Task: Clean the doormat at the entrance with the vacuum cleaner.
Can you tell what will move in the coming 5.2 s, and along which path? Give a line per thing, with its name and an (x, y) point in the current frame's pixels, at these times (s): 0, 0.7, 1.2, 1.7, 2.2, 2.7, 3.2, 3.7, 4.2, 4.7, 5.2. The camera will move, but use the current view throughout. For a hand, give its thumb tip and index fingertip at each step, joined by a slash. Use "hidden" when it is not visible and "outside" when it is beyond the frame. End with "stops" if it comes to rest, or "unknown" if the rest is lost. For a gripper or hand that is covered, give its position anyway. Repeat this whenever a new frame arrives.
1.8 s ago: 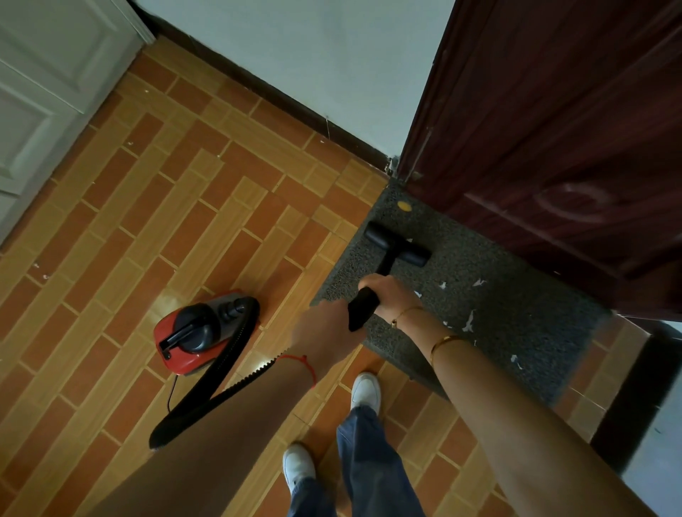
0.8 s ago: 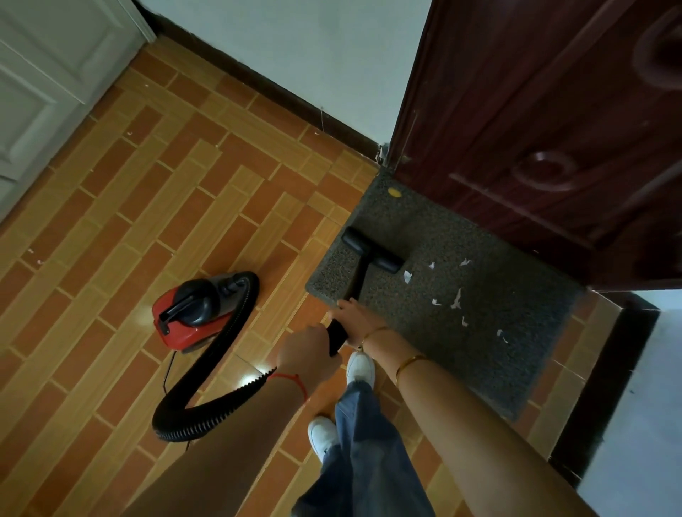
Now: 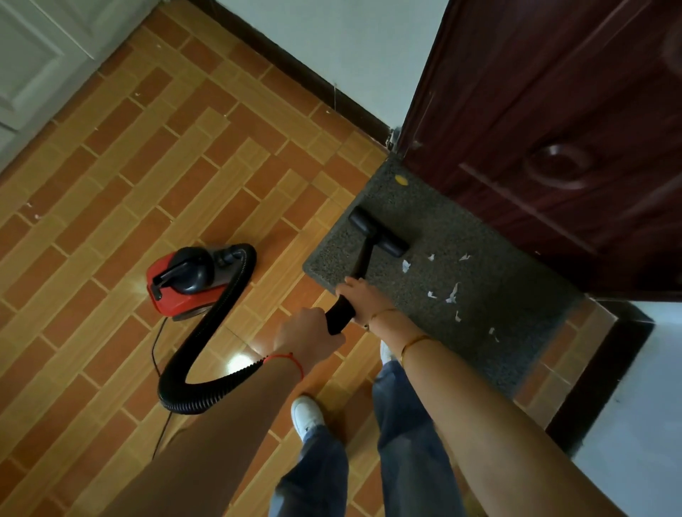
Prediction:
black vacuum wand with floor nozzle and hose: (360, 267) (421, 188) (393, 248) (357, 333) (378, 316) (429, 235) (452, 205) (421, 259) (372, 348) (383, 336) (433, 258)
left hand: (336, 332)/(323, 333) (412, 240)/(402, 244) (377, 311)/(367, 314) (335, 408)/(322, 406) (358, 393)/(345, 393) (417, 294)/(407, 299) (447, 258)/(435, 261) (405, 321)/(395, 324) (353, 421)/(336, 416) (362, 410)/(347, 404) (415, 319)/(407, 324)
right hand: (354, 309)/(344, 298) (419, 225)/(408, 223) (385, 288)/(376, 281) (349, 369)/(341, 359) (375, 356)/(362, 346) (421, 271)/(413, 266) (445, 244)/(436, 240) (412, 296)/(403, 290) (363, 381)/(354, 373) (376, 369)/(364, 360) (424, 294)/(414, 288)

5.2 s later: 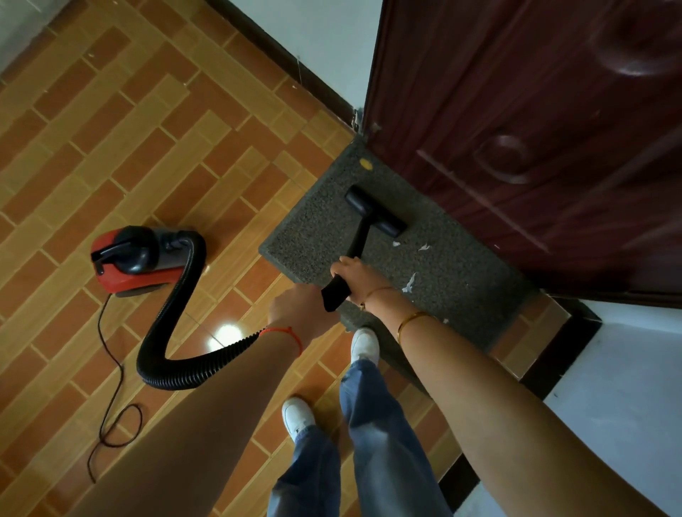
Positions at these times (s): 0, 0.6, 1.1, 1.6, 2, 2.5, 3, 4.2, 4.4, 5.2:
black vacuum wand with floor nozzle and hose: (356, 247) (387, 204) (334, 273) (272, 338) (297, 310) (362, 221) (375, 197) (235, 345) (238, 335) (245, 276)
left hand: (325, 309)/(317, 314) (367, 261)/(356, 263) (301, 340)/(288, 340) (230, 411)/(215, 408) (261, 379)/(250, 376) (331, 279)/(324, 283) (349, 255)/(341, 255) (191, 425)/(177, 420) (197, 411)/(184, 405) (195, 345)/(185, 339)
right hand: (349, 284)/(340, 276) (379, 243)/(370, 238) (322, 313)/(316, 304) (260, 372)/(255, 362) (290, 345)/(282, 338) (349, 257)/(343, 254) (362, 233)/(355, 232) (224, 380)/(219, 371) (227, 373)/(221, 363) (230, 317)/(224, 312)

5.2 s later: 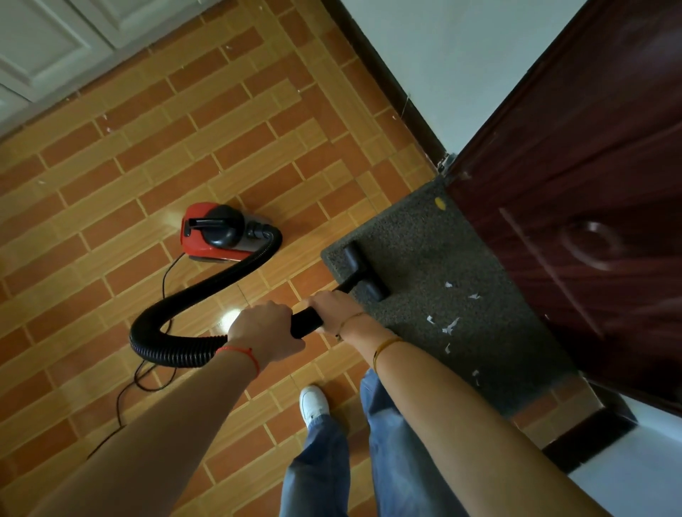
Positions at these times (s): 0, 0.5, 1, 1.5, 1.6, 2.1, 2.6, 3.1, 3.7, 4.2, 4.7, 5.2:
black vacuum wand with floor nozzle and hose: (344, 287) (364, 259) (377, 253) (407, 237) (417, 230) (446, 213) (388, 279) (332, 364) (409, 343) (484, 293) (503, 285) (447, 330)
left hand: (297, 335)/(287, 327) (324, 304)/(314, 297) (335, 299)/(324, 294) (366, 277)/(357, 275) (379, 269)/(371, 271) (419, 255)/(408, 255) (351, 327)/(340, 324) (281, 421)/(271, 411) (370, 396)/(360, 389) (454, 340)/(446, 341) (477, 334)/(468, 332) (413, 382)/(405, 381)
right hand: (318, 317)/(312, 310) (341, 288)/(336, 283) (350, 283)/(345, 277) (382, 264)/(377, 261) (393, 259)/(389, 254) (431, 245)/(423, 241) (369, 312)/(364, 305) (308, 388)/(303, 379) (388, 370)/(382, 361) (463, 321)/(457, 317) (487, 315)/(476, 309) (430, 358)/(420, 351)

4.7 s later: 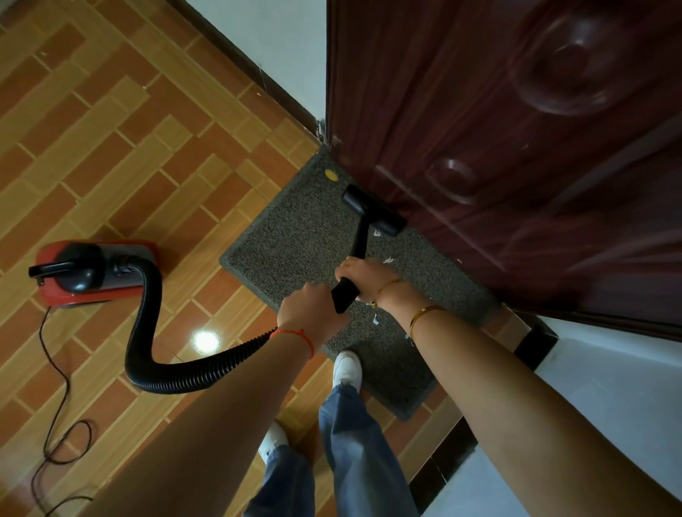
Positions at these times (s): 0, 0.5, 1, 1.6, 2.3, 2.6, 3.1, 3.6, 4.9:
black vacuum wand with floor nozzle and hose: (358, 247) (306, 314) (245, 392) (305, 343) (373, 261) (366, 271) (306, 349) (262, 425) (283, 396)
left hand: (334, 311)/(326, 311) (270, 386)/(261, 387) (199, 477)/(190, 469) (273, 419)/(262, 416) (347, 323)/(340, 324) (336, 333)/(328, 338) (271, 423)/(259, 419) (218, 506)/(205, 497) (238, 477)/(227, 470)
right hand: (356, 284)/(345, 280) (304, 348)/(293, 343) (242, 424)/(234, 418) (302, 375)/(294, 373) (364, 304)/(358, 294) (354, 321)/(344, 302) (292, 394)/(288, 391) (249, 468)/(247, 461) (264, 433)/(258, 428)

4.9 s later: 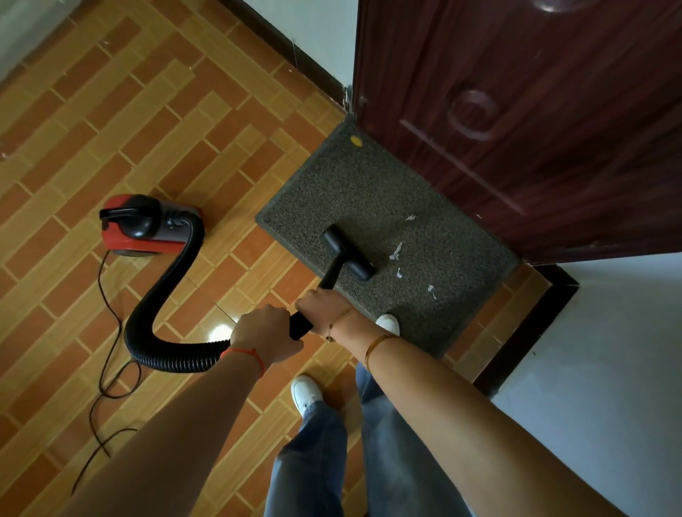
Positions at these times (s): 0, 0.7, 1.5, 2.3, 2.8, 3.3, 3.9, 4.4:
black vacuum wand with floor nozzle and hose: (328, 279) (348, 266) (419, 190) (339, 256) (306, 284) (361, 232) (420, 179) (396, 208)
left hand: (293, 336)/(284, 333) (315, 323)/(305, 322) (398, 237)/(390, 237) (307, 311)/(297, 311) (270, 342)/(261, 341) (331, 283)/(323, 283) (402, 225)/(394, 226) (376, 255)/(368, 257)
right hand: (312, 312)/(306, 311) (334, 296)/(324, 291) (410, 224)/(400, 221) (326, 292)/(316, 287) (293, 318)/(283, 316) (347, 265)/(338, 265) (410, 212)/(399, 210) (384, 244)/(375, 240)

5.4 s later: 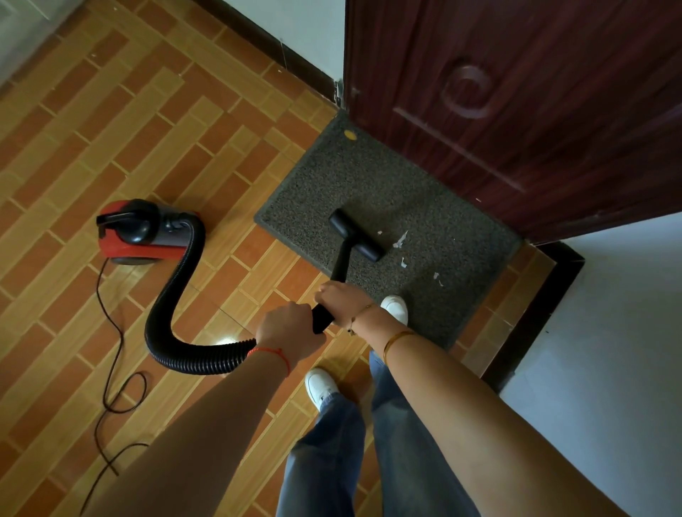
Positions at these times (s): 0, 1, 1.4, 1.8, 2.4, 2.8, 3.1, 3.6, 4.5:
black vacuum wand with floor nozzle and hose: (340, 269) (426, 157) (421, 162) (380, 209) (313, 290) (325, 281) (355, 243) (409, 168) (382, 228)
left hand: (312, 326)/(304, 329) (408, 202)/(400, 205) (403, 207)/(396, 211) (357, 258)/(346, 262) (282, 350)/(271, 350) (296, 339)/(287, 339) (333, 296)/(322, 297) (387, 212)/(382, 216) (362, 280)/(353, 282)
right hand: (333, 303)/(322, 300) (412, 191)/(404, 191) (409, 196)/(399, 195) (365, 244)/(357, 244) (301, 327)/(292, 323) (317, 314)/(306, 313) (349, 277)/(339, 277) (397, 206)/(389, 206) (373, 269)/(365, 269)

